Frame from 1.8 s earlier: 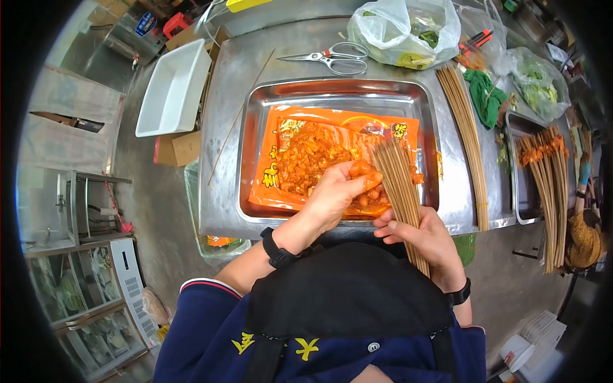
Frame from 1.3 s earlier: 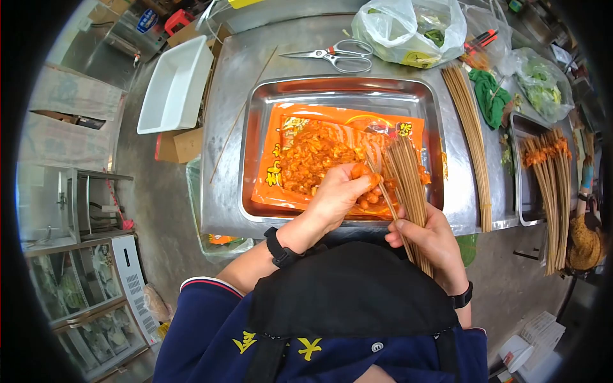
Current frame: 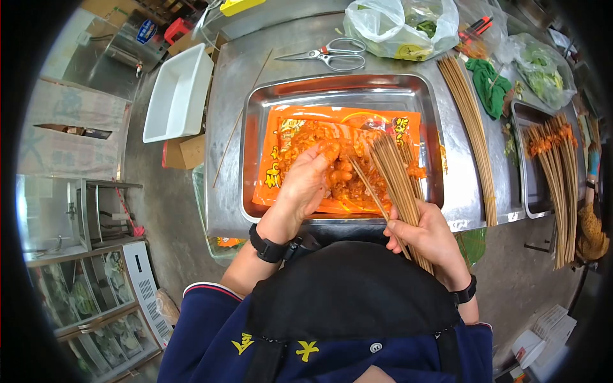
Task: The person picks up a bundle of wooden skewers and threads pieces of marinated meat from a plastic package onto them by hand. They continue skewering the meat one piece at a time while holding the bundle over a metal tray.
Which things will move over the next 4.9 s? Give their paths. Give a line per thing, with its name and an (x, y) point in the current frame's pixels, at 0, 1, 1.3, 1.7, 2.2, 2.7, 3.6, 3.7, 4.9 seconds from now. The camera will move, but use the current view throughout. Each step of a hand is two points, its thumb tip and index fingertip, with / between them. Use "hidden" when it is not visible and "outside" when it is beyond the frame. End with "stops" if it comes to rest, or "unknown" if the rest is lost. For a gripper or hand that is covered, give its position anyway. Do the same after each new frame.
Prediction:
marinated meat piece: (330, 151) (369, 183) (373, 184) hidden hidden hidden hidden hidden hidden
left hand: (335, 146)/(347, 142) (366, 180)/(375, 177) (371, 181)/(379, 181) (379, 168)/(383, 168) (370, 168)/(378, 168) (370, 168)/(375, 175) (365, 167)/(370, 170) (364, 167)/(367, 170) (348, 178)/(344, 173)
right hand: (390, 224)/(393, 218) (393, 223)/(393, 218) (395, 223)/(396, 215) (394, 224)/(386, 215) (391, 217)/(386, 207) (396, 214)/(393, 208) (400, 218)/(393, 212) (398, 221)/(394, 214) (398, 225)/(399, 218)

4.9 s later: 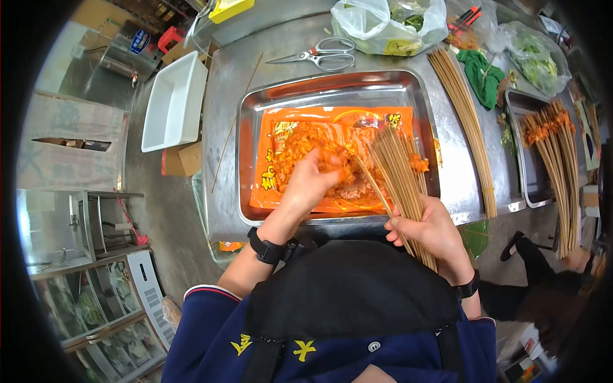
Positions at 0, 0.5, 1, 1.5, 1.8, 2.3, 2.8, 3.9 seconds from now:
marinated meat piece: (332, 161) (328, 153) (338, 157) (352, 170) (342, 165) (347, 156) (369, 176) hidden
left hand: (342, 177)/(338, 171) (333, 150)/(343, 140) (340, 159)/(347, 148) (352, 172)/(361, 168) (352, 168)/(356, 167) (348, 156)/(357, 151) (367, 171)/(378, 169) (361, 162)/(365, 166)

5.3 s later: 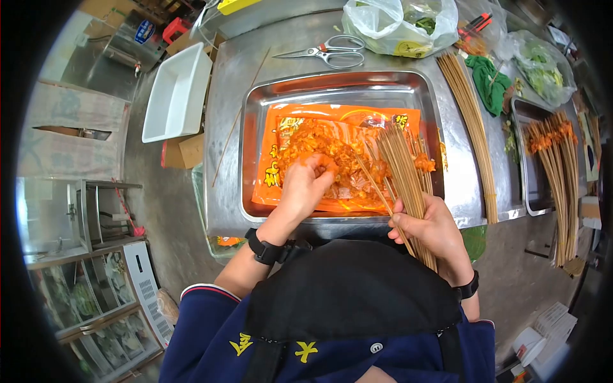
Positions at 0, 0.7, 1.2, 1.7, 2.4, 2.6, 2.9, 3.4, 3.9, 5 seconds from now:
marinated meat piece: (323, 163) (326, 161) (330, 154) (327, 151) (326, 150) (330, 153) (336, 158) (341, 167) (331, 156) (336, 153)
left hand: (333, 173)/(329, 170) (334, 164)/(338, 161) (333, 152)/(339, 144) (326, 152)/(335, 142) (322, 147)/(334, 139) (329, 148)/(341, 143) (334, 155)/(347, 151) (344, 162)/(356, 163) (337, 154)/(345, 149) (333, 151)/(344, 144)

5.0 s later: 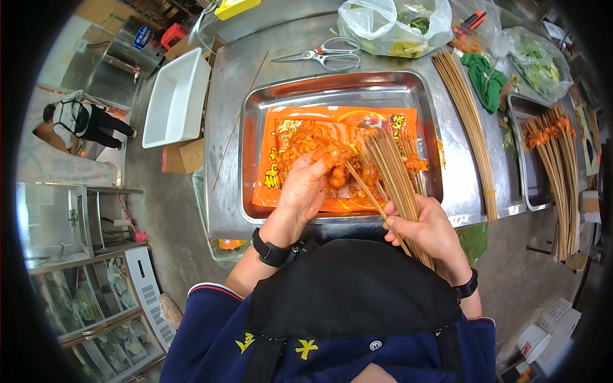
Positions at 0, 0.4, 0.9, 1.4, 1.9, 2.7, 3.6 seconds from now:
marinated meat piece: (334, 153) (339, 157) (345, 166) (342, 162) (344, 161) (365, 178) hidden
left hand: (332, 151)/(342, 144) (335, 155)/(346, 151) (343, 161)/(356, 159) (330, 151)/(347, 150) (338, 154)/(353, 152) (360, 172)/(368, 168) (354, 162)/(363, 164)
right hand: (388, 219)/(388, 213) (389, 219)/(389, 212) (390, 221)/(388, 214) (390, 220)/(388, 212) (390, 220)/(388, 212) (393, 212)/(392, 204) (385, 207)/(377, 205)

